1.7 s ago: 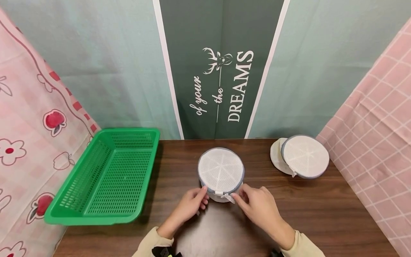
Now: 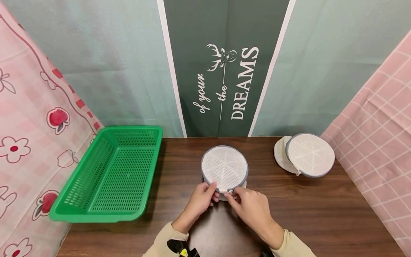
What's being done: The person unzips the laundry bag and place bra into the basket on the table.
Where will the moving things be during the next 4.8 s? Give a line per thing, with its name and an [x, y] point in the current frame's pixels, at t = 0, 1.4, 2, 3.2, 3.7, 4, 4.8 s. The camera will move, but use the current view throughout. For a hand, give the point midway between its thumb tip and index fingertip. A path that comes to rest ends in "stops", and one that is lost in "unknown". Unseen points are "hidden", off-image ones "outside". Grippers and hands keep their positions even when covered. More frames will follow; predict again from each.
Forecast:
right hand: [235, 200] [245, 203] [242, 196] stops

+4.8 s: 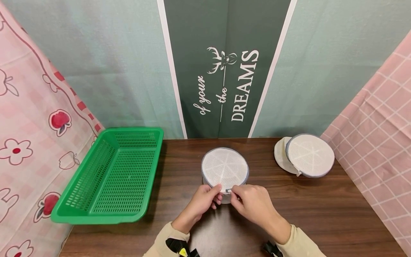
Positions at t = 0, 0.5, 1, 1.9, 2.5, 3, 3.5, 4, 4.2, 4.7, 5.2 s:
left hand: [226, 194] [226, 195] [225, 195] [224, 196] [224, 196] [223, 196] [222, 196] [222, 195] [222, 195] [220, 192] [214, 187]
right hand: [242, 200] [243, 200] [246, 200] [254, 198] [259, 195] [263, 191] [263, 181] [262, 172] [261, 171] [262, 175] [263, 185]

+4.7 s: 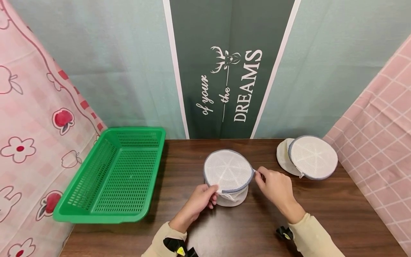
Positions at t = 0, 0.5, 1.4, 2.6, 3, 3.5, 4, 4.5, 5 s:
left hand: [222, 193] [217, 188] [210, 180] [223, 195] [229, 197] [228, 199] stops
right hand: [265, 176] [266, 186] [261, 198] [253, 202] [249, 205] [242, 207] stops

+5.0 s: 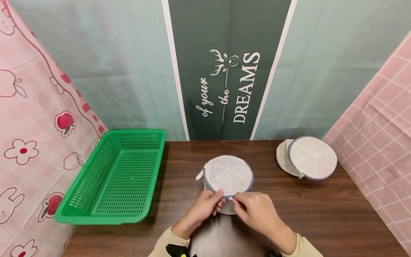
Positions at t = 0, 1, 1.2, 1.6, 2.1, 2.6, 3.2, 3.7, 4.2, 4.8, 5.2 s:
right hand: [242, 208] [246, 208] [247, 208] [251, 207] [254, 205] [258, 203] [260, 202] [261, 200] [265, 198] [266, 195] [268, 193]

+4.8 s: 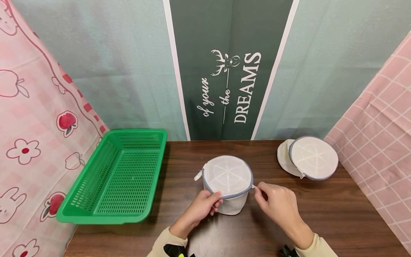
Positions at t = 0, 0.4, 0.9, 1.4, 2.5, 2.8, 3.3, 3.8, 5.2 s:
left hand: [225, 202] [225, 202] [226, 203] [226, 204] [224, 200] [222, 197] [219, 194] [214, 189] [225, 207]
right hand: [267, 195] [268, 193] [269, 189] [270, 186] [269, 186] [269, 190] [268, 197] [263, 206] [251, 213]

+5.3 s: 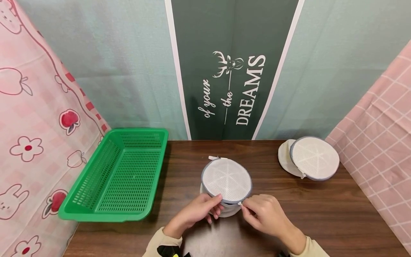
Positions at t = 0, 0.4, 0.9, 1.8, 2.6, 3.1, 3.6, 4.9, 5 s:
right hand: [251, 212] [249, 213] [245, 214] [244, 214] [245, 213] [248, 213] [250, 212] [259, 206] [260, 206]

